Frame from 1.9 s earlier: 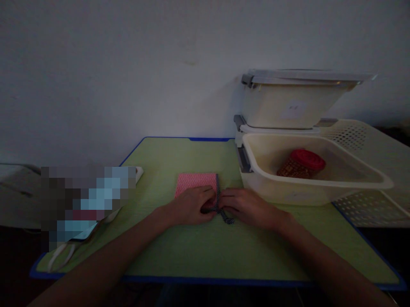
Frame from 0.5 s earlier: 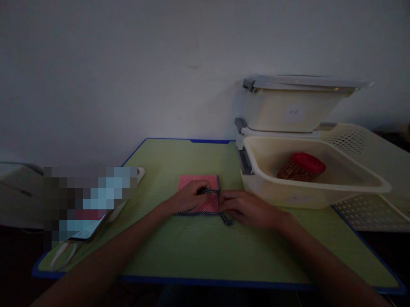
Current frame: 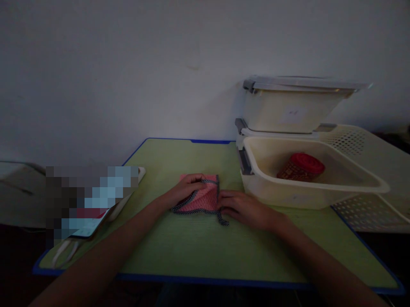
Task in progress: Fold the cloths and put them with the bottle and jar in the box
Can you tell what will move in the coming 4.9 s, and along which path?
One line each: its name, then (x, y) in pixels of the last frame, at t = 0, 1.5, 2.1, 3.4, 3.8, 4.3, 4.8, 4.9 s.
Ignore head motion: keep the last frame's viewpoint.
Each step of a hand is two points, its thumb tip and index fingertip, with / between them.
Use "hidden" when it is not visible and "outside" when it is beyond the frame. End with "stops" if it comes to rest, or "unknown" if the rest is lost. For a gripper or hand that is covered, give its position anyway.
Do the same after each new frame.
left hand: (208, 186)/(207, 185) (207, 186)/(207, 185) (207, 186)/(207, 184) (208, 188)/(208, 187) (212, 190)/(207, 193) (212, 197)/(208, 198) stops
right hand: (221, 211)/(216, 214) (220, 207)/(211, 212) (216, 210)/(215, 215) (213, 209)/(210, 214) (213, 210)/(204, 212) (216, 208)/(210, 211) (219, 209)/(213, 214) (219, 209)/(214, 214)

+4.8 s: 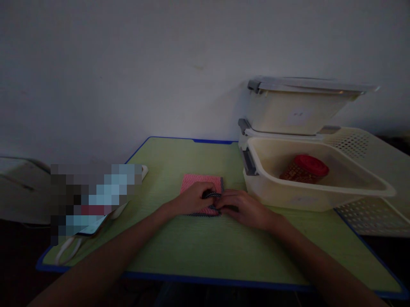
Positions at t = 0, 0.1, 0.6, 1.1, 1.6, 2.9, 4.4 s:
left hand: (214, 198)/(213, 200) (214, 199)/(213, 200) (219, 207)/(217, 208) (218, 208)/(218, 207) (216, 208)/(217, 207) (216, 208)/(217, 207) (221, 213)/(225, 185)
right hand: (222, 209)/(216, 214) (222, 209)/(217, 214) (223, 209)/(220, 211) (223, 213)/(220, 212) (223, 213)/(220, 213) (222, 212)/(220, 213) (219, 205)/(215, 205)

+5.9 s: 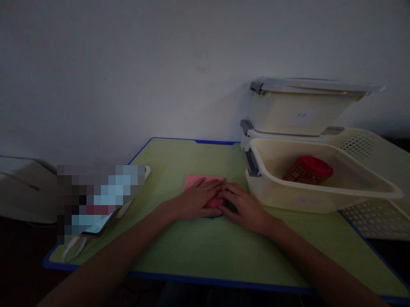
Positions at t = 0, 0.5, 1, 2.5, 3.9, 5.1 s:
right hand: (220, 206)/(217, 203) (220, 207)/(218, 204) (220, 206)/(219, 204) (218, 206)/(213, 182) (221, 215)/(209, 209) (222, 211)/(209, 206)

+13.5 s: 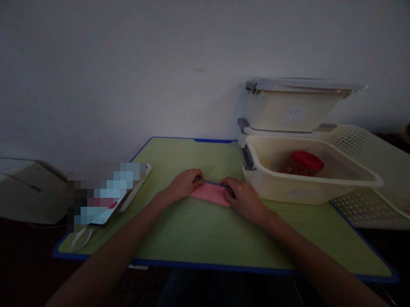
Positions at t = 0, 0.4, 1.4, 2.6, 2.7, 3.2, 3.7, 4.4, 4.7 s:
left hand: (201, 181)/(202, 183) (201, 178)/(202, 182) (200, 179)/(202, 182) (199, 183)/(202, 183) (199, 183)/(202, 183) (201, 182)/(202, 182) (203, 181)/(200, 179) (205, 180)/(205, 185) (211, 182)/(208, 187)
right hand: (226, 191)/(221, 186) (226, 191)/(220, 186) (225, 191)/(220, 187) (225, 191)/(219, 189) (225, 192)/(219, 188) (224, 191)/(220, 188) (224, 195)/(215, 189) (219, 197)/(217, 198) (219, 195)/(217, 197)

